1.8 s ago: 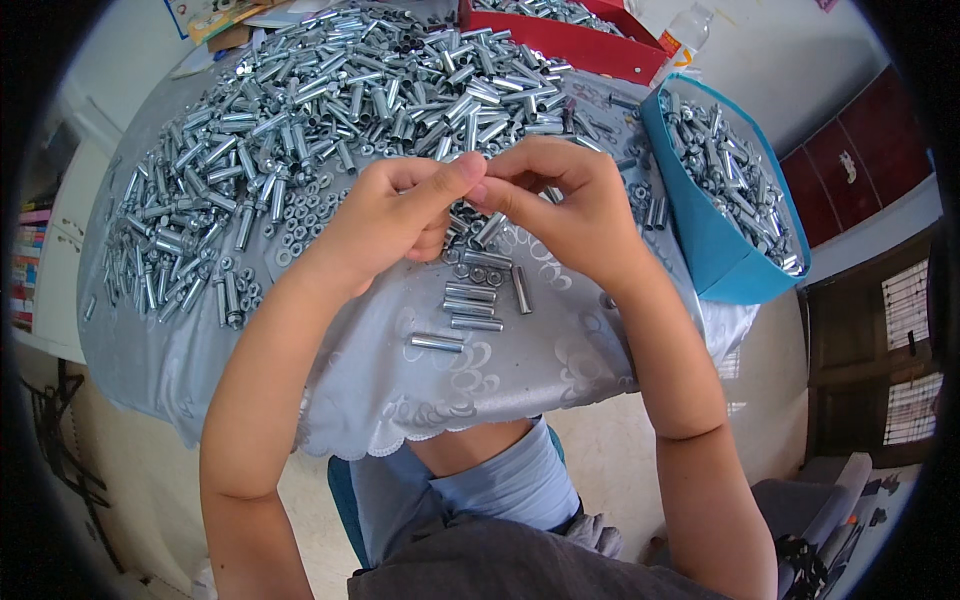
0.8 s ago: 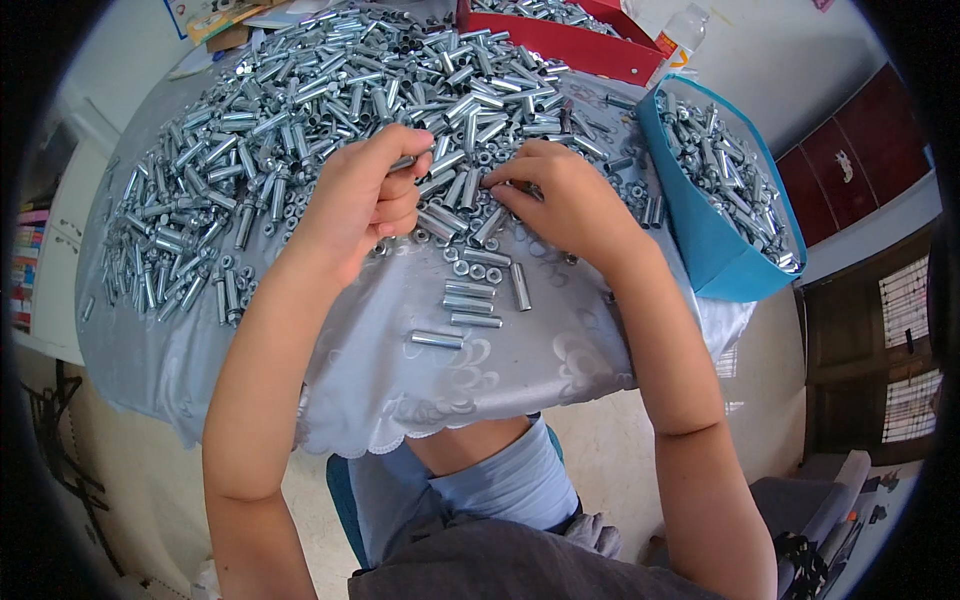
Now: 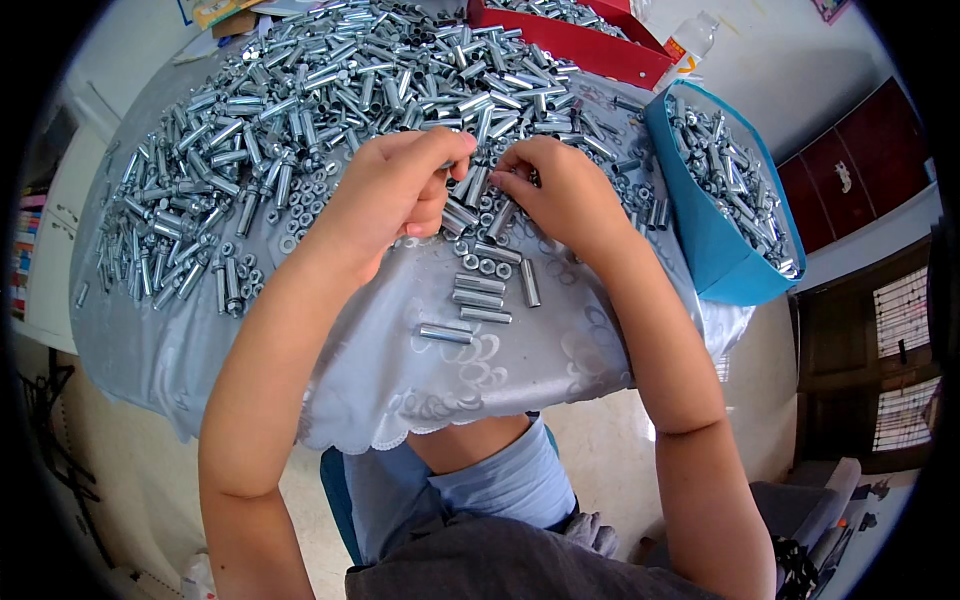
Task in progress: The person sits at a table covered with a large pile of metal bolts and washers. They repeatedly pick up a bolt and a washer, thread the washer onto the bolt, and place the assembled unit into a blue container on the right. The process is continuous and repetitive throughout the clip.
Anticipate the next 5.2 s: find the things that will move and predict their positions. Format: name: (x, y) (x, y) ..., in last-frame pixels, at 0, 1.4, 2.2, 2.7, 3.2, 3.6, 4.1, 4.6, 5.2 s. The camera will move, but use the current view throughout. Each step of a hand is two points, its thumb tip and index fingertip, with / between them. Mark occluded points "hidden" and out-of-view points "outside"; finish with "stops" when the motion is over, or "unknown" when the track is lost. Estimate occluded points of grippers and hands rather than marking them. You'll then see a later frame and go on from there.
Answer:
silver sleeve anchor bolt: (447, 169) (459, 188) (462, 181) (465, 176) (455, 175) (465, 179) (449, 172) (443, 169) (455, 171)
small silver washer: hidden (486, 180) hidden hidden hidden hidden (468, 171) (458, 169) (472, 171)
silver hex nut: hidden hidden hidden (532, 212) (527, 213) (503, 158) (480, 169) stops
left hand: (464, 140)/(449, 178) (480, 161)/(467, 199) (493, 151)/(485, 195) (479, 148)/(467, 184) (471, 149)/(466, 185) (481, 153)/(473, 192) (452, 133)/(458, 170) (441, 123)/(447, 158) (451, 118)/(457, 156)
right hand: (504, 183)/(510, 179) (497, 176)/(495, 173) (491, 191)/(496, 166) (513, 171)/(514, 154) (537, 226)/(548, 210) (514, 173)/(511, 150) (493, 185)/(492, 158) (489, 185)/(496, 153) (486, 178)/(494, 152)

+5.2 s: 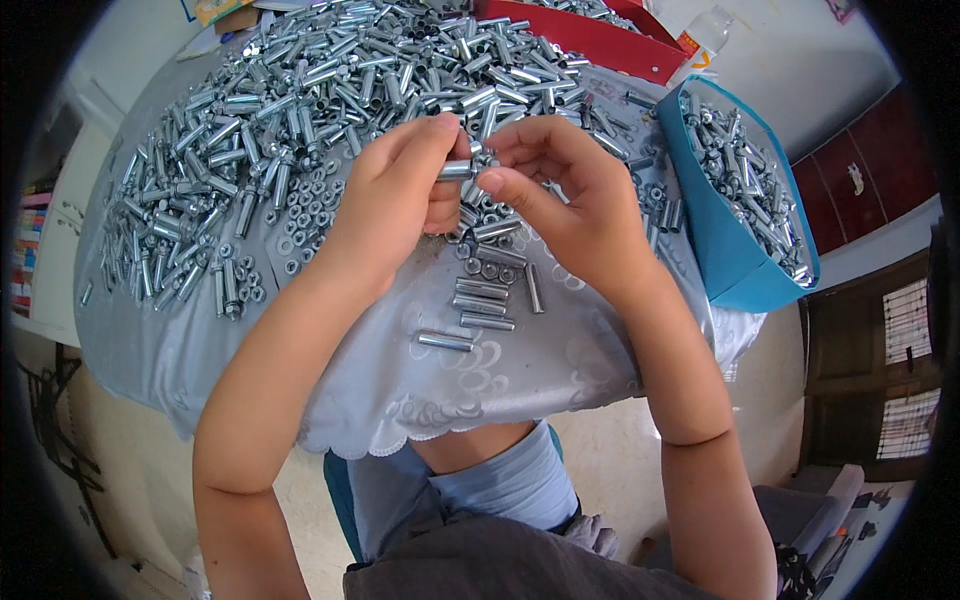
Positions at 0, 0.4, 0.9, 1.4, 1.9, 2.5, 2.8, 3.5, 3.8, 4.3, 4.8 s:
silver sleeve anchor bolt: (454, 169) (451, 170) (446, 166) (455, 171) (453, 172) (444, 167) (454, 178) (468, 186) hidden hidden hidden
small silver washer: (473, 169) (469, 172) (464, 166) (473, 171) (472, 172) (462, 166) (472, 178) (484, 186) hidden hidden hidden
silver hex nut: (486, 168) (485, 173) (480, 170) (488, 173) (485, 173) (475, 167) (481, 178) (494, 188) hidden hidden hidden
left hand: (450, 113)/(457, 153) (445, 115)/(455, 155) (442, 116)/(454, 159) (454, 119)/(458, 158) (453, 117)/(458, 159) (443, 115)/(452, 158) (455, 123)/(461, 167) (465, 114)/(467, 159) (507, 194)/(494, 206) (389, 79)/(333, 42) (434, 238)/(460, 217)
right hand: (486, 177)/(495, 149) (488, 180)/(494, 159) (494, 187)/(501, 147) (493, 203)/(499, 154) (496, 209)/(498, 164) (494, 207)/(498, 153) (494, 206)/(498, 163) (487, 213)/(490, 173) (584, 127)/(575, 130) (628, 88)/(609, 97) (598, 98)/(590, 107)

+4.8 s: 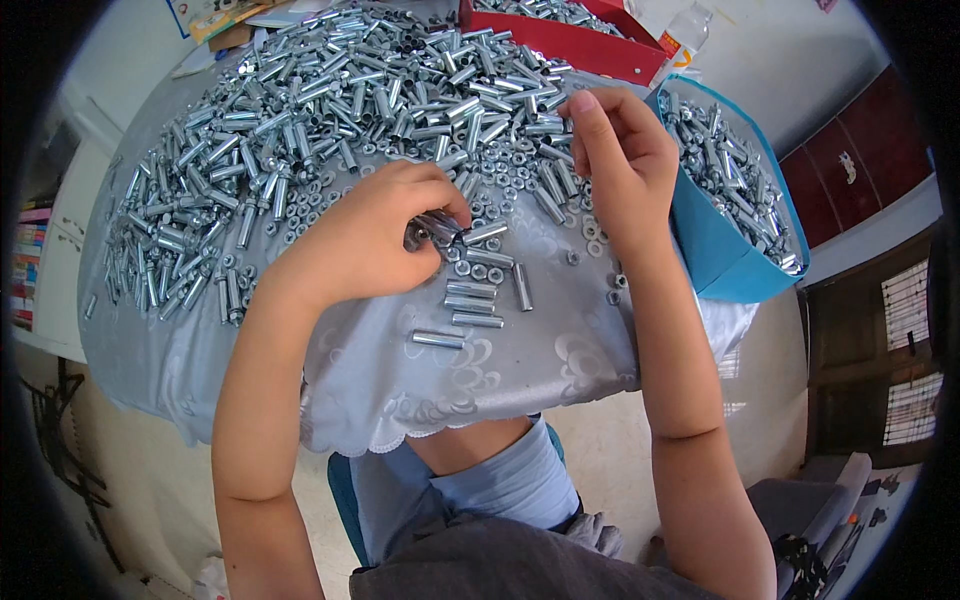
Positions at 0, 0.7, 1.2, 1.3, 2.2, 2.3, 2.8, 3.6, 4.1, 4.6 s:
silver metal sleeve: (435, 228) (426, 205) (391, 152) (395, 140) (411, 143) (414, 143) (423, 153) (400, 134) (402, 137) (441, 150)
left hand: (426, 244)/(450, 223) (431, 219)/(439, 194) (408, 163)/(413, 134) (411, 153)/(411, 124) (419, 157)/(418, 126) (422, 159)/(420, 128) (427, 170)/(426, 139) (404, 151)/(404, 117) (409, 153)/(407, 118) (438, 168)/(435, 131)
right hand: (573, 104)/(567, 113) (562, 111)/(562, 118) (602, 96)/(608, 86) (596, 107)/(606, 92) (528, 145)/(593, 120) (503, 167)/(569, 111) (471, 206)/(487, 130) (568, 153)/(561, 132) (584, 146)/(564, 131) (566, 144)/(568, 132)

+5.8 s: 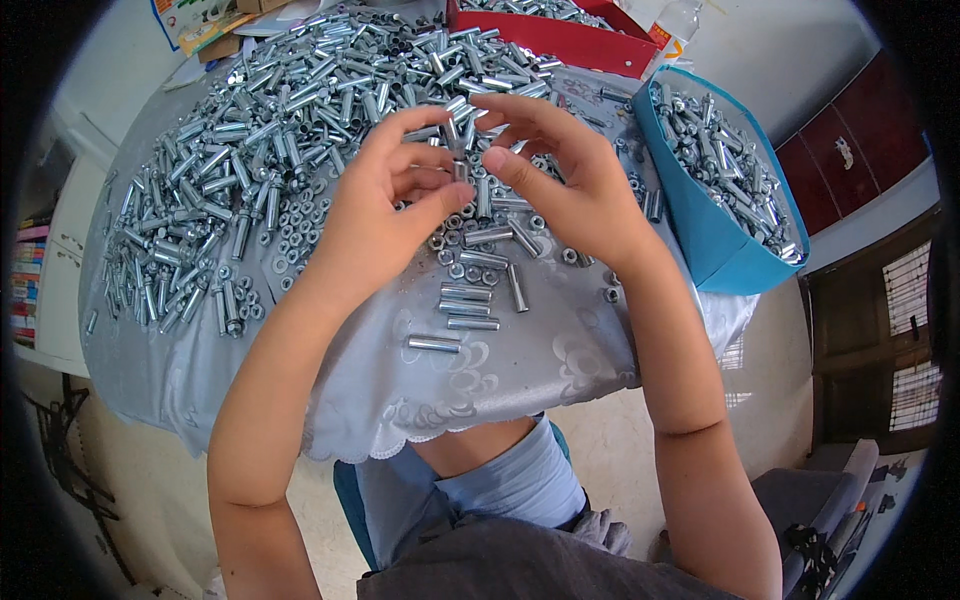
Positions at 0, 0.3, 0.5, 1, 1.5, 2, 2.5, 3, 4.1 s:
silver metal sleeve: (461, 172) (446, 153) (431, 160) (409, 163) (387, 166) (391, 171) (394, 176) hidden hidden
silver threaded bolt: (487, 170) (465, 183) (466, 172) (438, 161) (409, 150) hidden hidden hidden hidden
small silver washer: hidden hidden hidden hidden hidden (539, 161) (488, 164) (483, 177) hidden
left hand: (469, 199)/(449, 128) (458, 172)/(447, 126) (452, 169)/(436, 155) (467, 158)/(466, 210) (401, 130)/(409, 154) (415, 144)/(398, 163) (451, 157)/(448, 170) (448, 151)/(442, 176) (460, 156)/(447, 198)
right hand: (494, 163)/(480, 114) (468, 200)/(467, 170) (476, 191)/(481, 188) (474, 195)/(480, 187) (518, 147)/(520, 134) (547, 171)/(549, 152) (489, 173)/(486, 186) (487, 178)/(485, 200) (469, 193)/(471, 174)

